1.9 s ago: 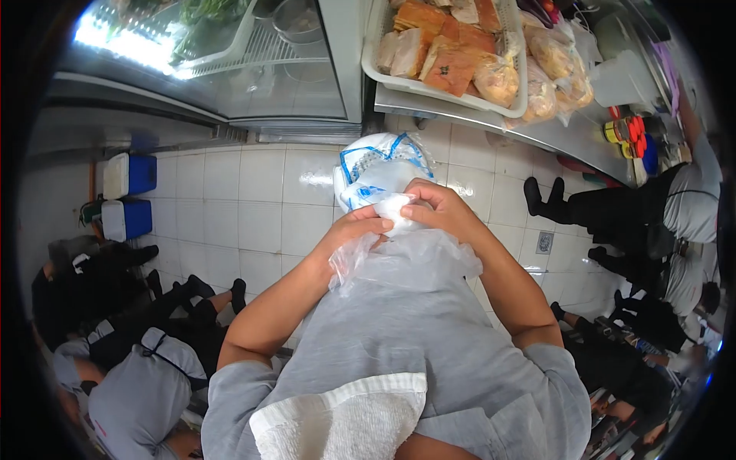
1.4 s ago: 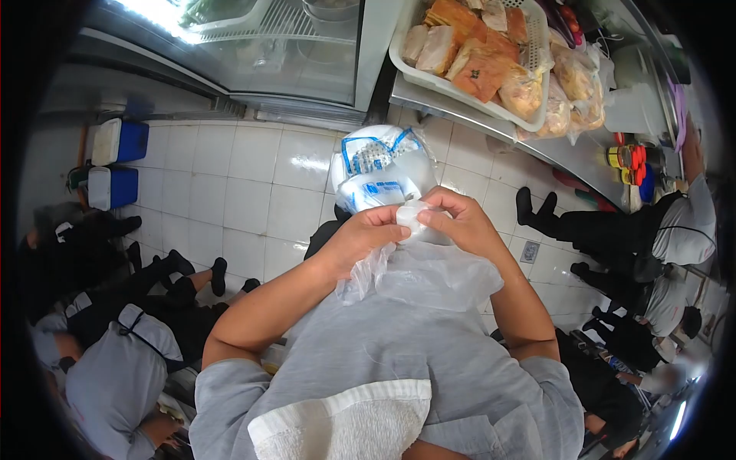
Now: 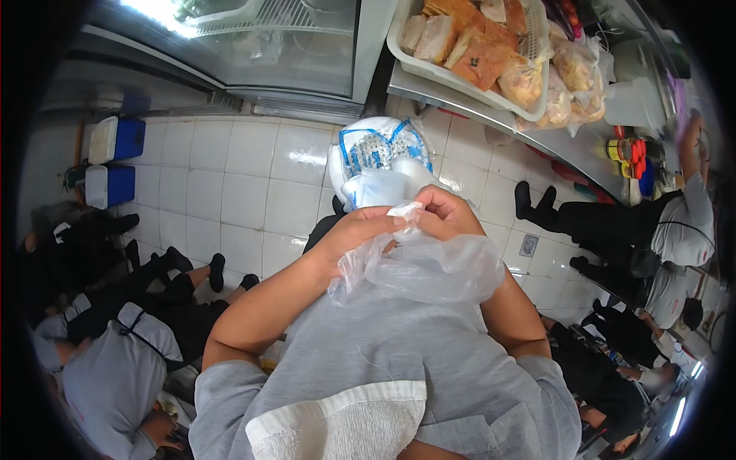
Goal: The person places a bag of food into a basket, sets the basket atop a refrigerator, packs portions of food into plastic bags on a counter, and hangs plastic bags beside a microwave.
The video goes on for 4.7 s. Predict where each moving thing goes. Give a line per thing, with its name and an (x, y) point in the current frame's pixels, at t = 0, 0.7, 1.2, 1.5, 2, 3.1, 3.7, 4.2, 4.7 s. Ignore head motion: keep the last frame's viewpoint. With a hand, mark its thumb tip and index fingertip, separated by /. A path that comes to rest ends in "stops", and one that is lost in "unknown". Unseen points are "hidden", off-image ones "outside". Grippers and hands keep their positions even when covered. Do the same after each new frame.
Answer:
bundle of white plastic bags with blue print: (400, 232) (452, 219) hidden hidden hidden hidden hidden hidden hidden
left hand: (402, 216)/(414, 214) outside/(416, 15) unknown
right hand: (412, 211)/(414, 210) (479, 190)/(493, 164) (566, 19)/(546, 3) unknown

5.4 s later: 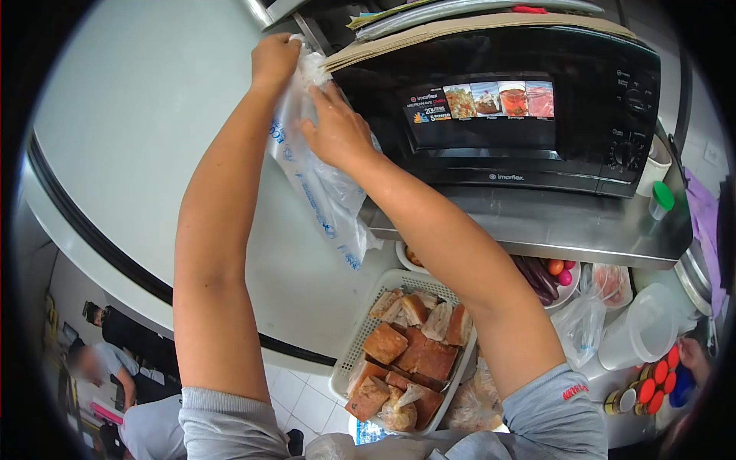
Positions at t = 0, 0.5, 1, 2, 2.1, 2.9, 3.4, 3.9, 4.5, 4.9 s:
bundle of white plastic bags with blue print: (320, 167) (321, 171) (323, 172) (308, 185) (311, 186) (331, 160) (363, 141) (339, 145) (320, 216) (330, 209)
clear plastic bag: hidden hidden hidden hidden hidden (387, 226) (442, 264) (468, 349) (429, 417) (418, 440)
left hand: (297, 37)/(295, 41) (304, 37)/(299, 36) (307, 46)/(306, 38) (287, 59)/(290, 49) (292, 57)/(296, 48) (294, 83)/(304, 88) (341, 118)/(347, 114) (335, 172)/(340, 172) (294, 209)/(314, 208) (313, 228)/(325, 228)

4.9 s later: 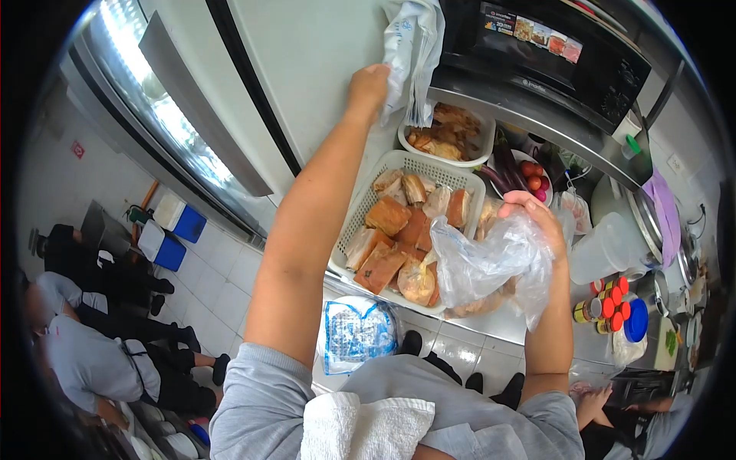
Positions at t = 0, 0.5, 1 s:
bundle of white plastic bags with blue print: (411, 55) (406, 65) (405, 73)
clear plastic bag: (495, 262) (469, 305) (451, 334)
left hand: (390, 65)/(392, 72) (378, 64)/(377, 75) (369, 77)/(370, 87)
right hand: (530, 201)/(508, 195) (507, 247)/(486, 241) (488, 280)/(469, 273)

